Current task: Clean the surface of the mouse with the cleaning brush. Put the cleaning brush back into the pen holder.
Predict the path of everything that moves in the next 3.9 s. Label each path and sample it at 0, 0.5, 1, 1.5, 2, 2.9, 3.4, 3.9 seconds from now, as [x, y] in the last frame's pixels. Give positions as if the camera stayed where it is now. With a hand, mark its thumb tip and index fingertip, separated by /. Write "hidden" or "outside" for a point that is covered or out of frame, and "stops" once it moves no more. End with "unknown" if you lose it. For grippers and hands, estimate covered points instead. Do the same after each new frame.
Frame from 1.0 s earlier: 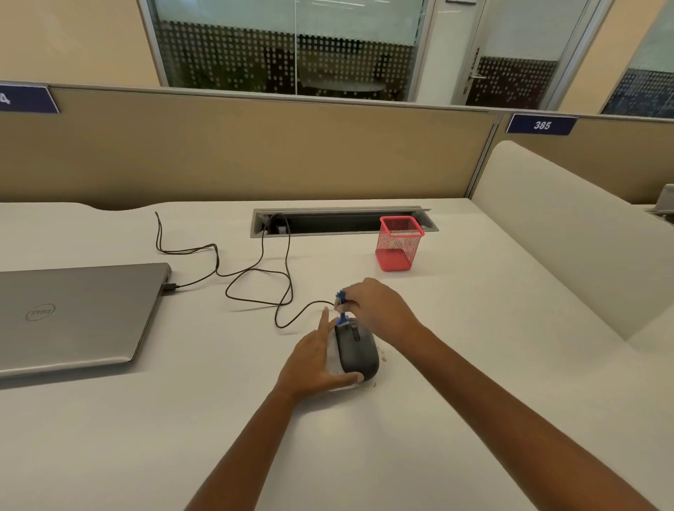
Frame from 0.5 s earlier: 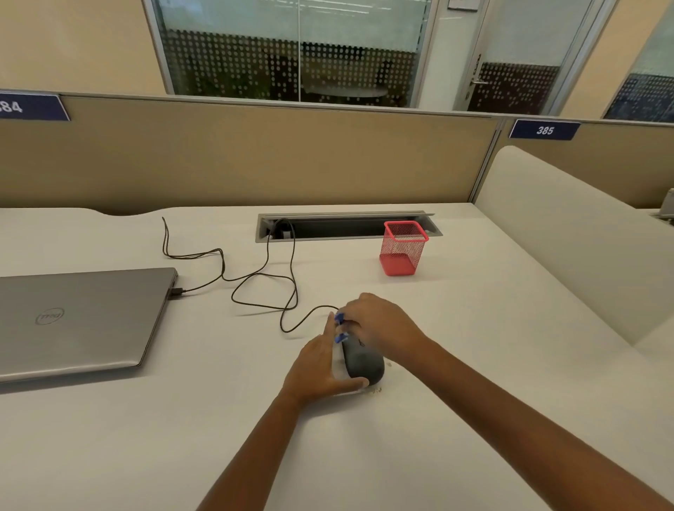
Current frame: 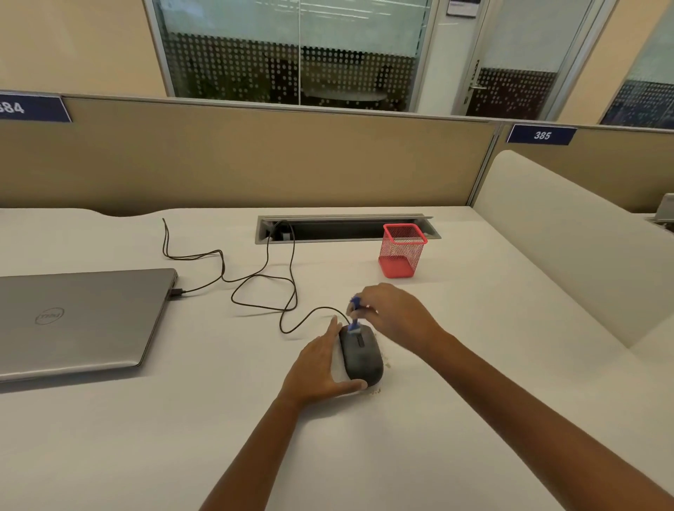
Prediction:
small blue cleaning brush: [356, 314] [377, 323] [395, 331] [397, 378] [439, 372] [440, 220] [401, 234] [399, 242]
left hand: [370, 382]/[340, 315] [369, 382]/[340, 316] [369, 382]/[339, 317] [343, 344]/[349, 325] [347, 352]/[352, 326] [369, 287]/[356, 276] stops
right hand: [353, 308]/[350, 305] [377, 316]/[371, 318] [399, 329]/[393, 329] [399, 378]/[394, 371] [439, 375]/[439, 364] [440, 216]/[445, 217] [397, 231]/[406, 229] [391, 238]/[399, 237]

